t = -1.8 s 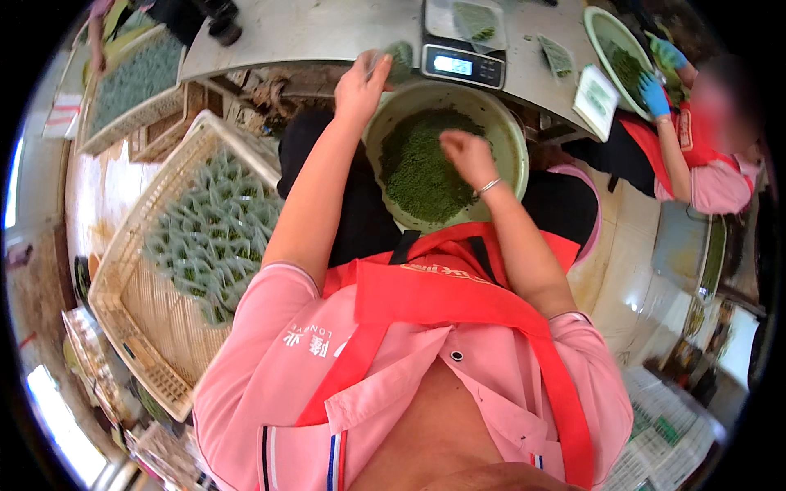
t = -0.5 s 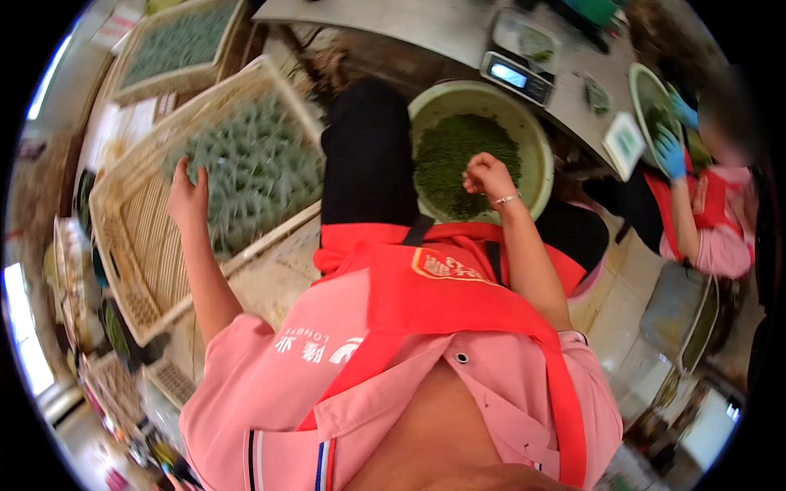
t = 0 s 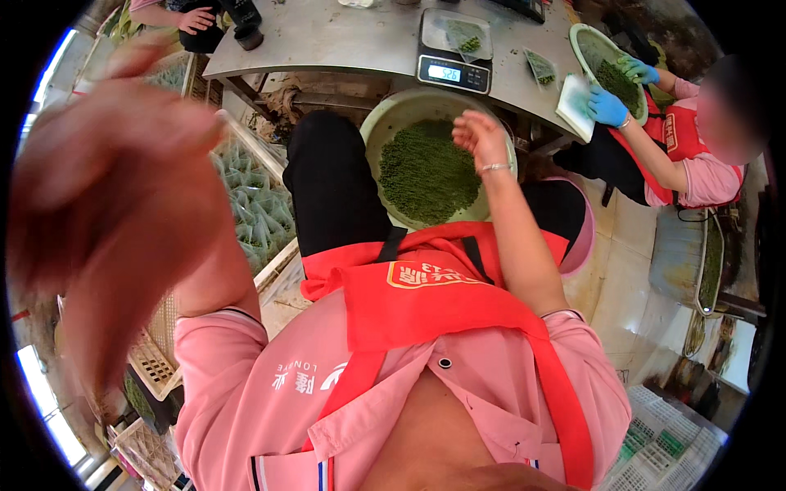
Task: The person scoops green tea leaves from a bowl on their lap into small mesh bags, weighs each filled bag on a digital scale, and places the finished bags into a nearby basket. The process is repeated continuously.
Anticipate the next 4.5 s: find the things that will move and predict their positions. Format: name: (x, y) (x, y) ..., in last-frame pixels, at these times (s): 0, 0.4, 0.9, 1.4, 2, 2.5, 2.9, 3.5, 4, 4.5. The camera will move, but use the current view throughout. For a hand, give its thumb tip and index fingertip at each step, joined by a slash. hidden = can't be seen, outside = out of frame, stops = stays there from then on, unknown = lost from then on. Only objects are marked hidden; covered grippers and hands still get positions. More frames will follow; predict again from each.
small clear bag of green leaves: (464, 38) (464, 38) (464, 38) (464, 38) (464, 38) (412, 52) (402, 68) (388, 63) (387, 67) (290, 89)
small clear bag of green leaves: (539, 68) (539, 68) (539, 68) (539, 68) (539, 68) (539, 68) (539, 68) (539, 68) (535, 63) (459, 38)
right hand: (469, 118)/(465, 113) (451, 166)/(447, 163) (450, 173)/(445, 172) (440, 215)/(444, 209) (471, 86)/(475, 68) (435, 62)/(432, 62) (410, 83)/(404, 76) (503, 82)/(505, 67) (546, 60)/(545, 56) (483, 78)/(481, 67)

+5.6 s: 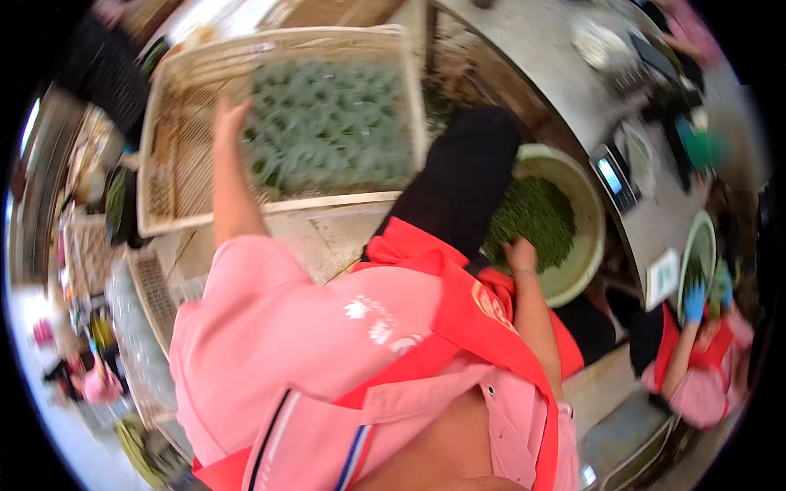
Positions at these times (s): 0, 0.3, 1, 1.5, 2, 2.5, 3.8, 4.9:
left hand: (253, 97)/(233, 95) (417, 94)/(422, 80) (538, 221)/(542, 212) (547, 214)/(557, 199) (551, 217)/(553, 212) (555, 211)/(561, 198) (546, 215)/(543, 207) (566, 155)/(566, 148)
right hand: (505, 245)/(513, 240) (509, 237)/(512, 233) (625, 189)/(632, 173) (598, 203)/(603, 209) (599, 201)/(606, 195) (591, 206)/(594, 203) (625, 200)/(623, 197) (622, 198)/(631, 188)

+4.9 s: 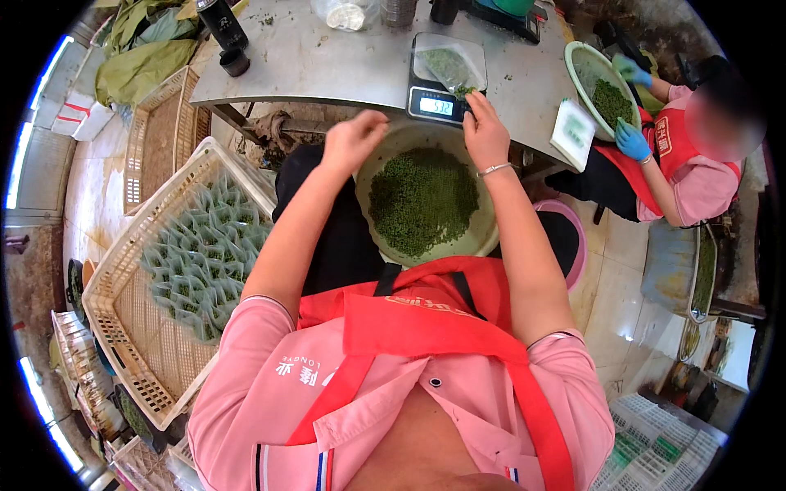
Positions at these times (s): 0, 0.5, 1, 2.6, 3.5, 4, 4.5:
small clear bag of green leaves: (448, 69) (404, 78) (391, 101) (132, 284) hidden hidden hidden
left hand: (385, 129)/(383, 122) (386, 105)/(367, 87) (393, 123)/(379, 95) (127, 280)/(127, 281) (299, 163)/(295, 153) (401, 195)/(402, 184) (402, 189)/(402, 184)
right hand: (466, 113)/(468, 97) (417, 92)/(415, 89) (404, 121)/(395, 112) (439, 233)/(435, 228) (482, 160)/(485, 155) (551, 140)/(562, 135) (563, 139)/(563, 133)

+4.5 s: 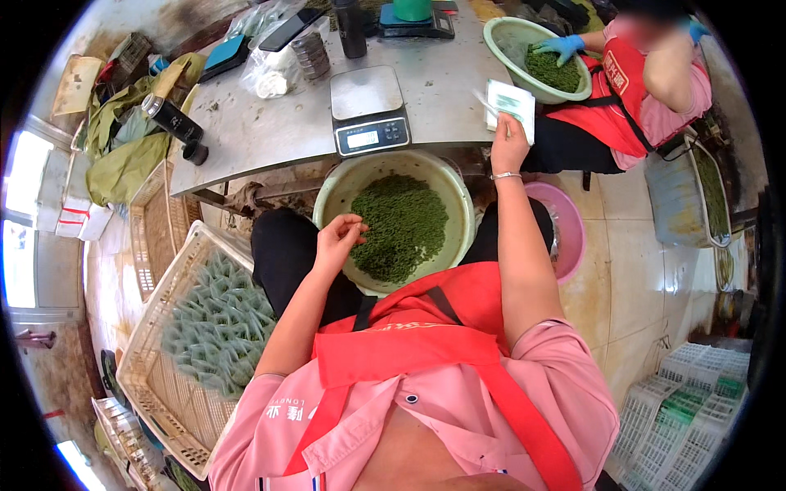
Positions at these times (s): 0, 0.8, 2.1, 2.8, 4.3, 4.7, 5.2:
small clear bag of green leaves: (491, 107) (369, 210) (336, 198) (342, 194) (379, 208) (382, 207) (389, 213)
left hand: (358, 224)/(359, 219) (350, 222)/(353, 224) (333, 203)/(328, 198) (334, 200)/(333, 196) (369, 209)/(367, 210) (375, 209)/(372, 209) (378, 210)/(374, 211)
right hand: (498, 120)/(497, 114) (400, 191)/(398, 190) (402, 203)/(411, 185) (379, 233)/(371, 217) (386, 202)/(389, 199) (383, 212)/(392, 190) (392, 209)/(394, 207)

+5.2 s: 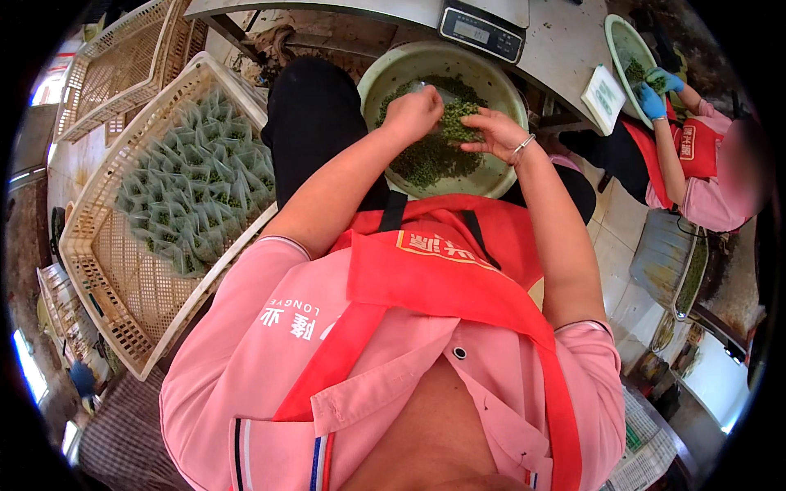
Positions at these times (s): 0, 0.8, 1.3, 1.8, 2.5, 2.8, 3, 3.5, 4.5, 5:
small clear bag of green leaves: (452, 115) (449, 105) (451, 105) (448, 117) (428, 93) (431, 92) (433, 96) (446, 106) (447, 97) (452, 107)
left hand: (442, 106)/(435, 105) (438, 100)/(432, 98) (438, 100)/(436, 100) (440, 109)/(434, 106) (420, 84)/(415, 82) (419, 82)/(415, 80) (422, 86)/(419, 86) (431, 97)/(427, 96) (440, 122)/(437, 85) (440, 130)/(444, 94)
right hand: (463, 113)/(458, 111) (462, 112)/(461, 103) (448, 115)/(459, 98) (445, 117)/(460, 125) (450, 114)/(449, 107) (420, 167)/(423, 148) (444, 135)/(445, 127) (469, 113)/(464, 92) (462, 112)/(462, 99) (452, 128)/(446, 118)

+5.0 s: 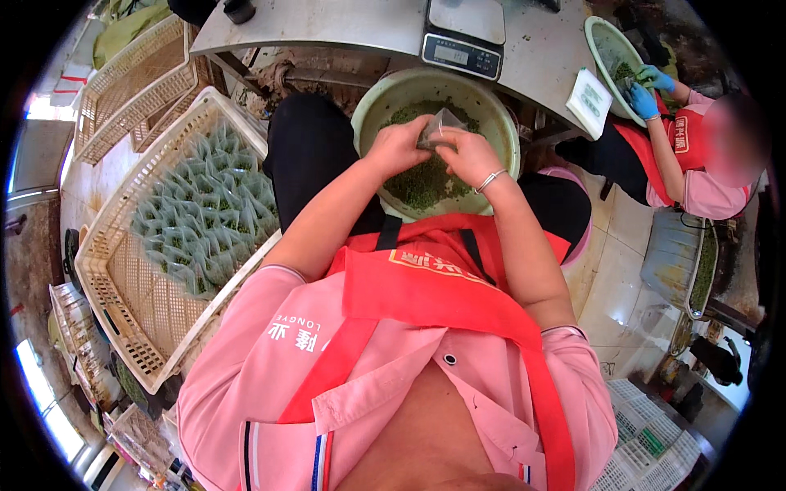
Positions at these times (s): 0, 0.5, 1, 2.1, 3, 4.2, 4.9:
small clear bag of green leaves: (440, 129) (469, 19) stops
small green sprig: hidden hidden hidden (481, 37) (458, 112) (449, 117) (478, 62)
left hand: (430, 152)/(432, 117) (384, 87)/(379, 73) (410, 112)/(408, 104) (422, 134)/(419, 128) (429, 121)/(428, 119) (429, 126)/(426, 124) (431, 133)/(428, 135)
right hand: (440, 149)/(435, 140) (476, 45)/(476, 29) (416, 189)/(418, 183) (471, 61)/(475, 46) (473, 111)/(473, 108) (463, 116)/(460, 115) (489, 69)/(485, 64)

